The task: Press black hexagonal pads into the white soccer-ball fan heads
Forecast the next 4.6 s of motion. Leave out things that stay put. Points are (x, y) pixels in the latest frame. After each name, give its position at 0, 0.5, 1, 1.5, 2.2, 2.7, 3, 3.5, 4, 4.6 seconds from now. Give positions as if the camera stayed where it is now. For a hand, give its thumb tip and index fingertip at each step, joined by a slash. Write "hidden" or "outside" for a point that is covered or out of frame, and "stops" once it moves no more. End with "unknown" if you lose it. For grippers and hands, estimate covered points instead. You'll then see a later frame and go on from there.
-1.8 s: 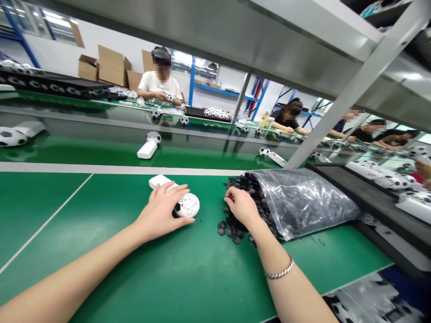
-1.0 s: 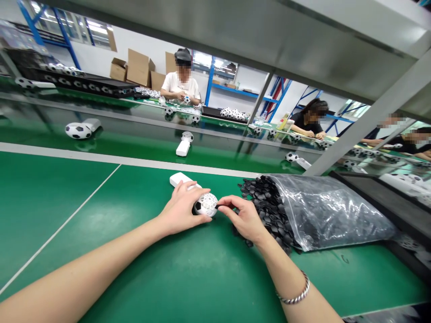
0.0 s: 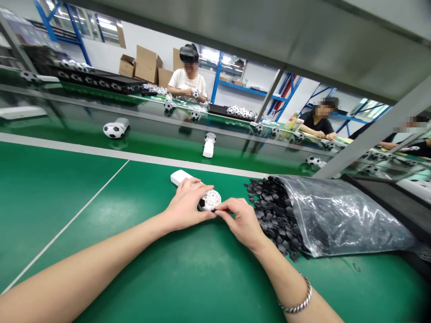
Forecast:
white soccer-ball handheld fan: (199, 193) (200, 192) (201, 190) (202, 189) (201, 187) (208, 194) (209, 193) (206, 189) (209, 195) (212, 195)
black hexagonal pad: (214, 210) (214, 209) (213, 208) (212, 207) (209, 204) (206, 210) (204, 210) (196, 202) (195, 205) (200, 207)
black hexagonal pad: hidden hidden hidden hidden hidden (228, 204) (224, 201) (222, 199) (225, 197) (217, 206)
left hand: (215, 213)/(215, 186) (216, 213)/(216, 187) (214, 212)/(217, 188) (213, 210)/(217, 188) (211, 209)/(212, 185) (214, 219)/(220, 194) (209, 216)/(218, 192) (210, 211)/(216, 189) (206, 215)/(216, 193) (210, 215)/(219, 194)
right hand: (217, 210)/(216, 211) (219, 208)/(221, 202) (217, 209)/(221, 196) (215, 208)/(217, 194) (228, 198)/(230, 193) (230, 206)/(231, 204) (230, 205)/(229, 205) (224, 200)/(224, 194) (226, 200)/(222, 196) (222, 208)/(217, 205)

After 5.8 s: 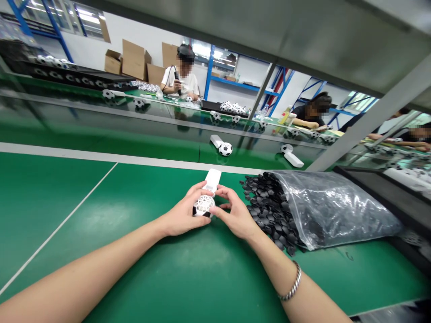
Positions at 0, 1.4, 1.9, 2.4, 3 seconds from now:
black hexagonal pad: (207, 214) (192, 210) stops
black hexagonal pad: hidden (221, 198) (215, 207) (207, 210) (206, 209)
right hand: (215, 205)/(218, 192) (224, 201)/(219, 193) (217, 206)/(216, 204) (210, 210)/(210, 208) (208, 209)/(209, 208)

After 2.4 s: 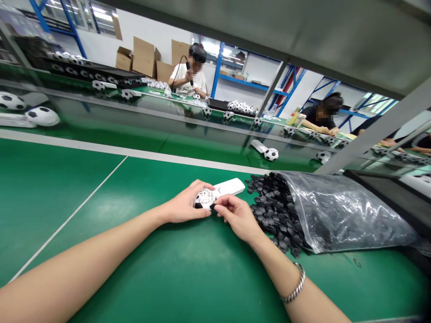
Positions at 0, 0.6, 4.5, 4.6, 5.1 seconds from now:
white soccer-ball handheld fan: (216, 194) (219, 194) (308, 160) stops
white soccer-ball handheld fan: (27, 119) (27, 119) (153, 140) (155, 139) (164, 144)
left hand: (209, 212)/(215, 191) (210, 208)/(216, 193) (149, 142)/(150, 135) (149, 144)/(152, 137) (162, 157)/(161, 143)
right hand: (216, 206)/(216, 205) (214, 205)/(215, 205) (254, 198)/(251, 191) (241, 206)/(238, 197) (240, 204)/(236, 202)

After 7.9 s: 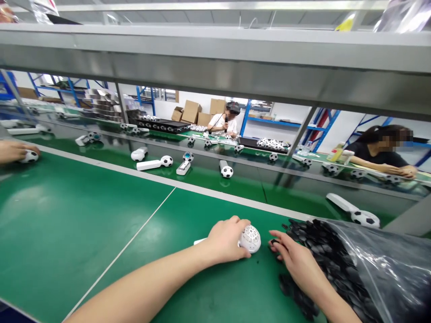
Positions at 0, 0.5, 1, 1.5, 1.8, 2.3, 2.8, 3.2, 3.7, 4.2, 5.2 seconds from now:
white soccer-ball handheld fan: (234, 240) (235, 241) (236, 239) (238, 239) (238, 241) (241, 233) (241, 232) stops
white soccer-ball handheld fan: (139, 154) (139, 154) (139, 154) (139, 154) (139, 154) (139, 154) (139, 154) (139, 154) (139, 154) (203, 167) (171, 199)
black hexagonal pad: (273, 242) (271, 241) (259, 248) (254, 247) (255, 249) (242, 243) stops
black hexagonal pad: hidden hidden hidden hidden hidden hidden (263, 249) (256, 251) stops
left hand: (251, 260)/(252, 224) (251, 255)/(254, 225) (256, 255)/(253, 225) (256, 252)/(253, 227) (256, 254)/(254, 229) (236, 232)/(261, 232) (252, 264)/(258, 230) (258, 263)/(258, 230) (259, 260)/(258, 232) (214, 176)/(211, 165) (176, 215)/(178, 203)
right hand: (275, 242)/(268, 237) (277, 239)/(270, 237) (265, 249)/(263, 250) (258, 250)/(261, 238) (263, 242)/(264, 235) (273, 244)/(269, 243) (270, 251)/(262, 250) (259, 254)/(256, 249) (258, 249)/(255, 234) (286, 260)/(282, 253) (277, 256)/(274, 253)

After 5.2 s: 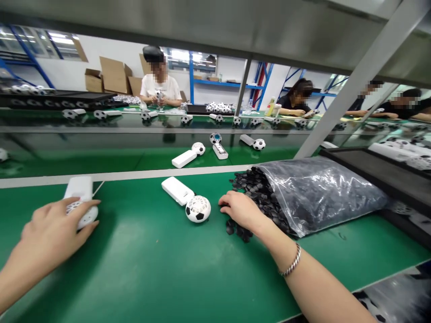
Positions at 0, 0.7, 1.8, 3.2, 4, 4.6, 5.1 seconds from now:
white soccer-ball handheld fan: (188, 200) (195, 203) (199, 202) (197, 206) (194, 207) (187, 160) (186, 153)
white soccer-ball handheld fan: (80, 203) (62, 215) stops
black hexagonal pad: (200, 216) (190, 222) hidden hidden hidden hidden hidden
black hexagonal pad: (221, 205) (206, 216) (191, 216) (185, 217) (186, 218) hidden hidden
black hexagonal pad: hidden hidden (231, 201) (198, 218) (199, 215) hidden hidden
left hand: (103, 216)/(103, 202) (196, 226)/(207, 205) (198, 221)/(203, 198) (197, 221)/(202, 199) (198, 219)/(203, 199) (193, 175)/(189, 162) (117, 170)/(130, 163)
right hand: (223, 210)/(221, 208) (210, 214)/(207, 214) (232, 204)/(231, 202) (203, 216)/(203, 216) (201, 213)/(203, 215) (219, 194)/(223, 193) (246, 190)/(241, 190)

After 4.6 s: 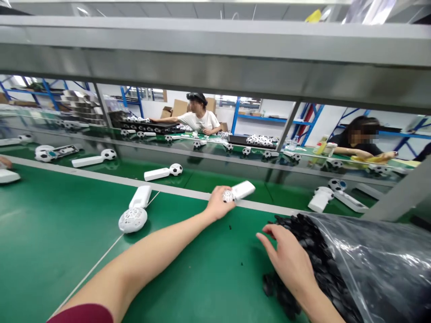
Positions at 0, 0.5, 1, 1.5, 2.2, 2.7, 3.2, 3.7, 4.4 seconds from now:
white soccer-ball handheld fan: (136, 211) (136, 211) (155, 222) (225, 240) (221, 241) (220, 239) (221, 246) stops
black hexagonal pad: hidden hidden hidden hidden hidden hidden (248, 245) (239, 255) (237, 252)
left hand: (233, 205)/(230, 191) (176, 185)/(184, 181) (150, 226)/(165, 219) (240, 254)/(235, 221) (235, 255)/(233, 226) (238, 252)/(237, 222) (241, 258)/(239, 227) (244, 263)/(240, 229) (242, 258)/(239, 230)
right hand: (260, 235)/(263, 235) (292, 240)/(285, 238) (281, 237)/(279, 235) (273, 240)/(273, 239) (265, 252)/(267, 248) (268, 252)/(264, 254) (254, 249)/(245, 241) (245, 255)/(238, 254) (242, 254)/(244, 241)

